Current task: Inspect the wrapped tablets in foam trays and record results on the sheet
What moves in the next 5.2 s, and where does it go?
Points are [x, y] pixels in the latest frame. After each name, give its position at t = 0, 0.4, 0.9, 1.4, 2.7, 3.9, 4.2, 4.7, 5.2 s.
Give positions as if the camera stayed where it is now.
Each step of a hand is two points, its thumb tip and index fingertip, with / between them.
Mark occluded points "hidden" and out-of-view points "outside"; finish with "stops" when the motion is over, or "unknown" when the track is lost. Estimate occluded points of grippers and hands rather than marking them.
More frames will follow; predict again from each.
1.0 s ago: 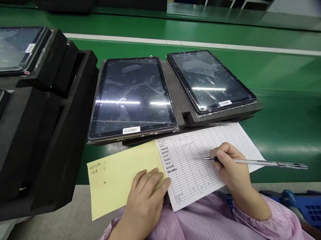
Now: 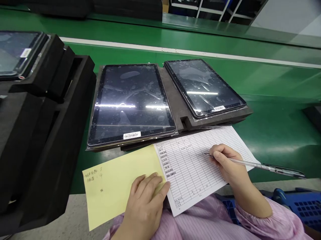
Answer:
clear pen with black grip: [246, 163] [245, 164] [246, 163] [251, 158] [244, 159] [247, 160] [247, 159] [236, 161] [224, 158]
yellow paper with handwritten notes: [122, 185] [122, 185] [122, 185] [122, 185] [122, 185] [122, 185] [122, 185] [114, 182] [122, 169]
left hand: [159, 191]/[169, 186] [160, 192]/[169, 187] [160, 189]/[172, 182] [159, 187]/[170, 179] [159, 186]/[170, 178] [159, 188]/[171, 181] [159, 187]/[171, 181] [122, 215]/[138, 206] [135, 215]/[146, 205]
right hand: [212, 152]/[213, 159] [211, 153]/[213, 159] [211, 154]/[212, 159] [209, 150]/[214, 156] [204, 153]/[216, 163] [207, 154]/[217, 163] [207, 153]/[218, 162] [209, 156]/[217, 163] [210, 159]/[208, 150]

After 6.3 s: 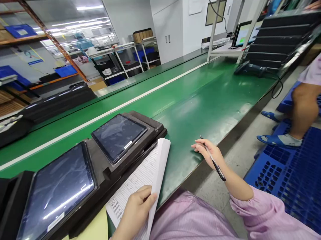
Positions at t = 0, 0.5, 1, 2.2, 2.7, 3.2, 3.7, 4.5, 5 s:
clear pen with black grip: [211, 157] [208, 157] [208, 157] [187, 197] [184, 196] [233, 171] [248, 128] [170, 211] [167, 213]
white gridded record sheets: [141, 189] [149, 184] [142, 184] [156, 187] [157, 183] [153, 194] [148, 201] stops
yellow paper with white tape: hidden hidden hidden [157, 193] [155, 201] [191, 172] [249, 158] [141, 179] [131, 200]
left hand: [159, 191]/[154, 208] [178, 199]/[172, 188] [163, 181]/[159, 196] [134, 188]/[135, 200] [133, 190]/[134, 201] [134, 189]/[135, 200] [173, 205]/[171, 192] [145, 215]/[160, 205] [151, 220]/[162, 202]
right hand: [195, 146]/[194, 144] [192, 144]/[190, 143] [193, 144]/[191, 142] [175, 189]/[172, 194] [172, 192]/[170, 193] [217, 158]/[214, 157] [263, 146]/[255, 138] [162, 198]/[158, 198] [160, 202]/[150, 205]

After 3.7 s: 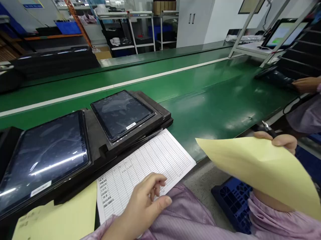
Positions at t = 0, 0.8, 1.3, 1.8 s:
clear pen with black grip: [274, 136] [171, 203] [166, 204] [190, 210]
yellow paper with white tape: [263, 167] [142, 163] [126, 181] [70, 221]
left hand: [170, 195]/[168, 181] [142, 200]/[156, 192] [146, 205]/[159, 190] outside/[89, 223]
right hand: [288, 159]/[277, 148] [161, 187]/[159, 187] [158, 190]/[149, 191] [170, 191]/[172, 192]

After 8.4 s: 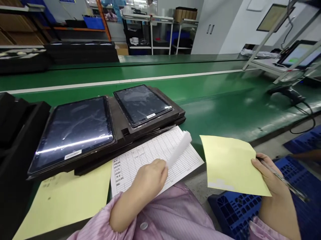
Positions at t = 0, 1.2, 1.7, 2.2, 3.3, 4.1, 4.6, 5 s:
clear pen with black grip: [281, 179] [263, 148] [171, 167] [151, 167] [132, 183] [135, 184] stops
white gridded record sheets: [153, 163] [159, 166] stops
left hand: [164, 166]/[163, 176] [187, 233]/[178, 222] [131, 219]/[135, 207] [125, 213]/[134, 206] [123, 217]/[135, 205] [121, 215]/[134, 202] stops
right hand: [249, 159]/[254, 157] [237, 132]/[238, 134] [149, 169]/[149, 168] [136, 168]/[135, 169] [116, 185]/[119, 187] [120, 183]/[123, 191] stops

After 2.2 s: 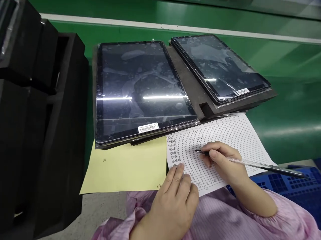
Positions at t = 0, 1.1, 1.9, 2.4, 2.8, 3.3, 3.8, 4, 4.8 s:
clear pen with black grip: [243, 162] [221, 176] stops
right hand: [208, 152]/[203, 152] [182, 165]/[186, 168] [183, 162]/[191, 174] [182, 162]/[192, 173] stops

